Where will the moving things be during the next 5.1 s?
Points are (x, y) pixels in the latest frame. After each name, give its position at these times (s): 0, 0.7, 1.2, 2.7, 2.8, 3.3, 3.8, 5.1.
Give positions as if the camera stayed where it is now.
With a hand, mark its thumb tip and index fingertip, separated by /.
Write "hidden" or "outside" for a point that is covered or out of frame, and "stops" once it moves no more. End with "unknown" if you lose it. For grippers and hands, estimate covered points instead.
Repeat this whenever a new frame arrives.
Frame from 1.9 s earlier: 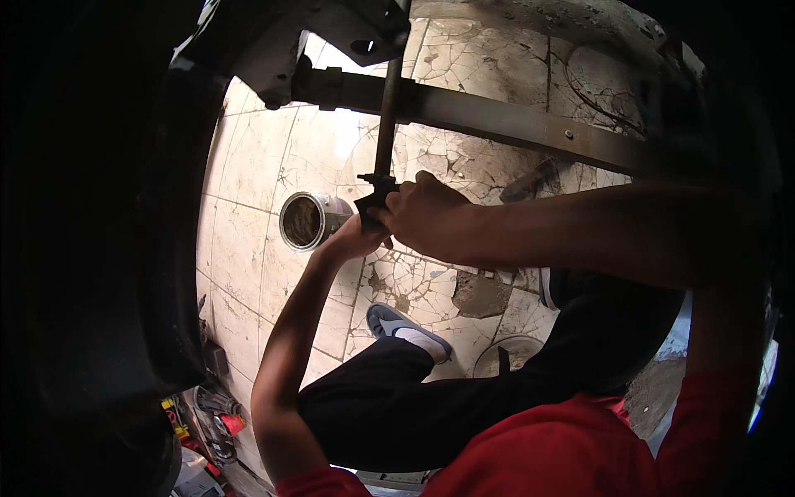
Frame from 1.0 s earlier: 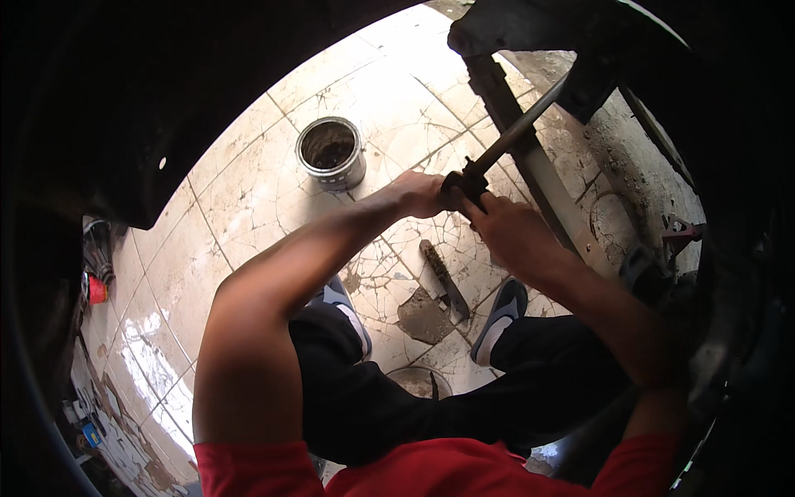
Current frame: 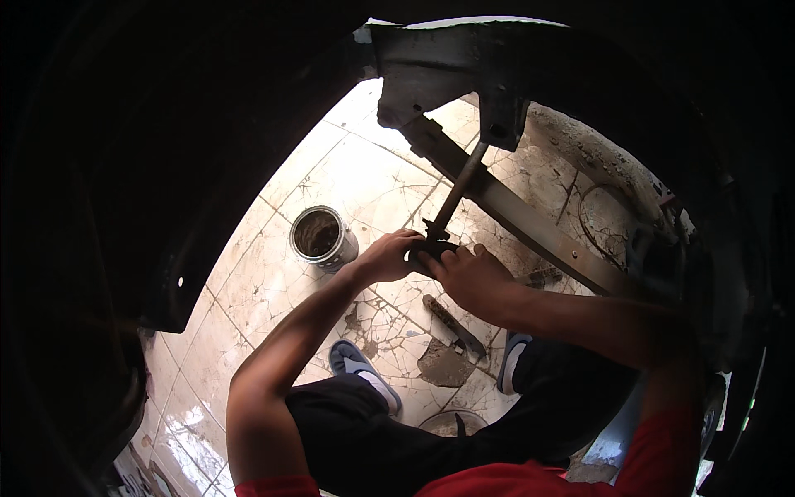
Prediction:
left hand: (422, 262)/(434, 246) (419, 275)/(420, 271) (424, 267)/(426, 272) (434, 262)/(429, 259) (440, 258)/(434, 258) (436, 260)/(434, 258) (438, 256)/(432, 258) (442, 254)/(444, 248)
right hand: (453, 281)/(427, 252) (454, 278)/(426, 246) (456, 276)/(426, 247) (449, 275)/(428, 254) (456, 272)/(431, 253) (466, 277)/(430, 256) (473, 270)/(429, 248) (468, 263)/(428, 242)

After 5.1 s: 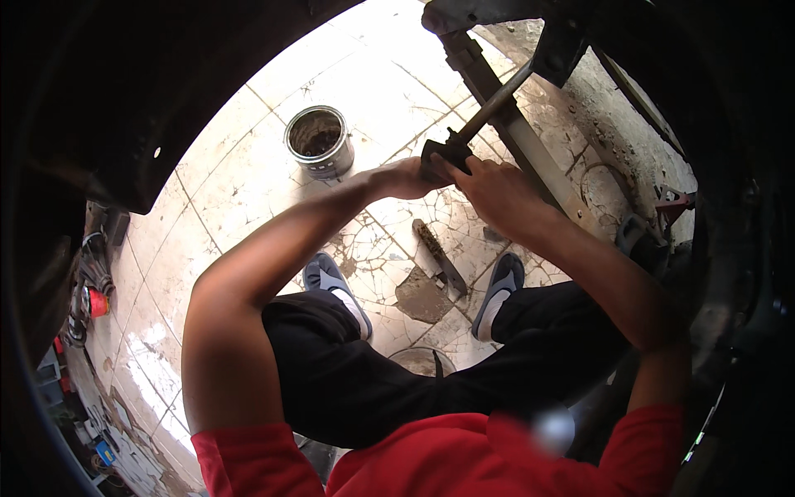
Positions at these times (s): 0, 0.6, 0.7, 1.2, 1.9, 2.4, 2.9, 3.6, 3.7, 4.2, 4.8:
black metal bracket: (443, 157) (446, 164) (444, 166) (443, 161) (434, 166) (433, 166) (429, 170) (440, 162) (435, 165) stops
left hand: (448, 177)/(449, 173) (448, 175)/(433, 189) (442, 177)/(427, 187) (438, 198)/(437, 190) (427, 203)/(431, 182) (403, 203)/(403, 155) (429, 192)/(429, 186) (444, 190)/(445, 175) (440, 192)/(441, 177) (424, 185)/(429, 180) (425, 181)/(429, 176)
right hand: (480, 189)/(442, 158) (484, 200)/(440, 162) (481, 199)/(444, 169) (475, 193)/(442, 161) (450, 201)/(446, 181) (446, 195)/(443, 181) (452, 202)/(436, 178) (459, 196)/(446, 174) (457, 197)/(444, 175) (451, 198)/(445, 176) (446, 194)/(441, 174)

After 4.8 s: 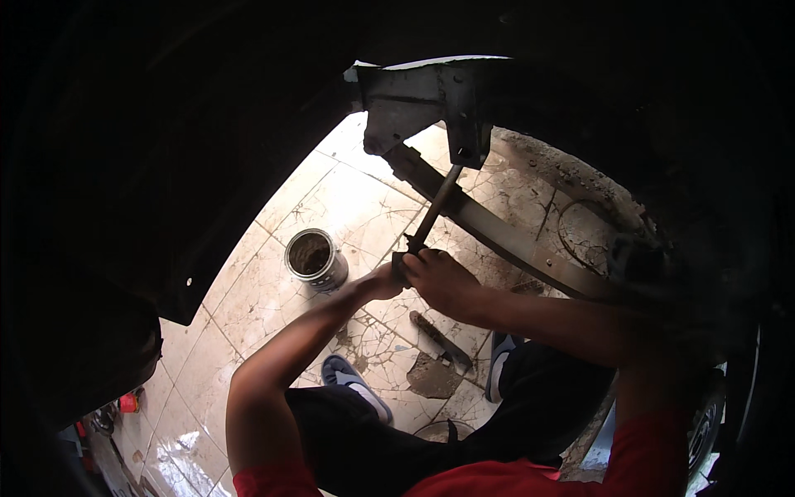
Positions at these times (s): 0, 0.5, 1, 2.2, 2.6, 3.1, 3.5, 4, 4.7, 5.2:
left hand: (407, 280)/(410, 274) (408, 284)/(411, 282) (410, 281)/(413, 276) (414, 283)/(422, 278) (404, 279)/(403, 270) (406, 290)/(400, 286) (419, 292)/(410, 297) (419, 286)/(415, 271) (406, 286)/(401, 290) (410, 294)/(395, 294)
right hand: (419, 288)/(412, 272) (419, 285)/(408, 267) (424, 280)/(411, 260) (432, 286)/(413, 269) stops

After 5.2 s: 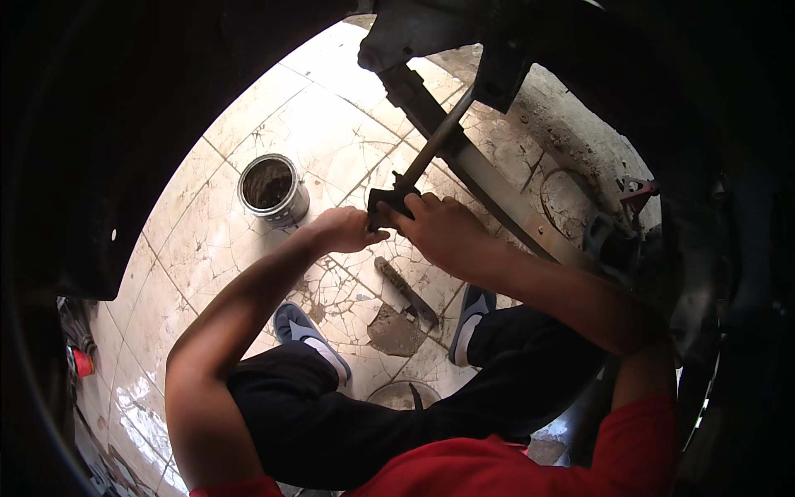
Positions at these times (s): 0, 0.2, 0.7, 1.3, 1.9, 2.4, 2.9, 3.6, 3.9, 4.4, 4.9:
black metal bracket: (389, 205) (393, 209) (393, 203) (399, 207) (389, 204) (396, 205) (393, 204) (398, 206) (395, 204) (396, 208) (405, 197)
round metal joint with stud: (376, 224) (377, 221) (384, 222) (381, 212) (383, 223) (377, 214) (378, 214) (384, 216) (381, 214) (381, 221) (390, 210)
left hand: (387, 238)/(368, 234) (377, 235)/(371, 236) (386, 239)/(372, 237) (372, 218)/(357, 218) (401, 236)/(394, 232) (377, 219)/(367, 211) (379, 215)/(369, 211) (386, 226)/(373, 225) (376, 211)/(371, 209) (395, 235)/(379, 239) (386, 220)/(383, 218)

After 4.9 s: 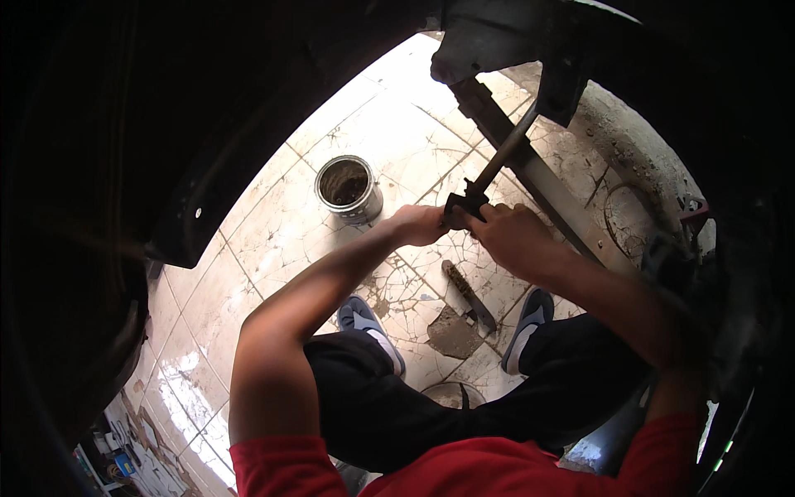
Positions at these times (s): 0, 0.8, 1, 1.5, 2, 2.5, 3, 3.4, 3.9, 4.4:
black metal bracket: (463, 207) (451, 216) (456, 205) (450, 201) (443, 208) (455, 197) stops
round metal joint with stud: (450, 220) (435, 218) (443, 217) (443, 215) (429, 225) (432, 218) (433, 219) (438, 221) stops
left hand: (445, 229)/(442, 227) (432, 222)/(431, 221) (438, 229)/(433, 231) (437, 232)/(427, 239) (442, 234)/(436, 231) (430, 237)/(424, 235) (433, 236)/(426, 233) (438, 235)/(431, 232) stops
right hand: (486, 238)/(457, 211) (479, 240)/(451, 216) (482, 230)/(460, 211) (464, 221)/(471, 219) (475, 224)/(470, 220) (468, 225)/(457, 208) (470, 225)/(465, 208) (469, 218)/(460, 208) (472, 224)/(455, 205) (474, 227)/(454, 205)

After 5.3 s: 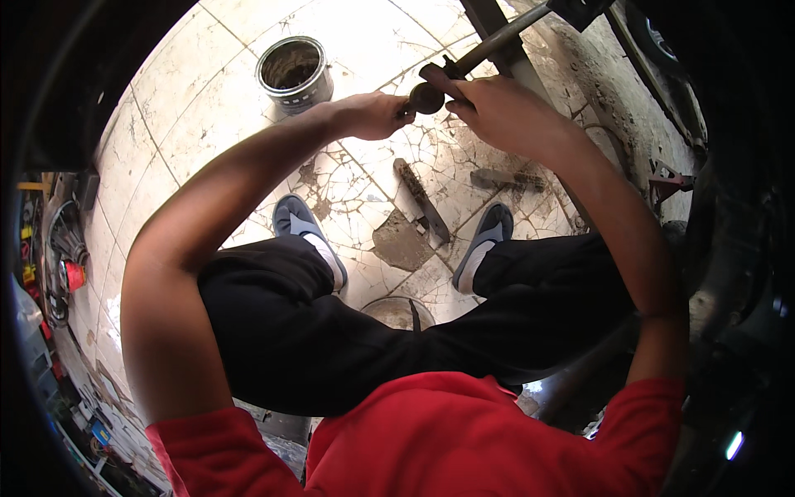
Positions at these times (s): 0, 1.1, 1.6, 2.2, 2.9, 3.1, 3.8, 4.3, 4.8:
black metal bracket: (439, 78) (433, 70) (433, 75) (430, 76) (423, 80) (426, 90) (447, 77) (441, 81) (444, 75)
round metal joint with stud: (426, 98) (430, 100) (429, 104) (414, 106) (405, 108) (410, 109) (416, 104) stops
left hand: (416, 121)/(408, 119) (417, 120)/(414, 116) (411, 117)/(411, 108) (410, 118)/(403, 116) (416, 134)/(404, 132) (415, 130)/(396, 135) (394, 113)/(383, 85) (414, 118)/(408, 102) (435, 119)/(432, 131)
right hand: (460, 105)/(454, 95) (443, 83)/(458, 93) (441, 88)/(456, 99) (447, 106)/(451, 107) (455, 118)/(455, 114) (459, 132)/(453, 104) (467, 113)/(442, 89) (460, 115)/(437, 98) (466, 110)/(431, 89)

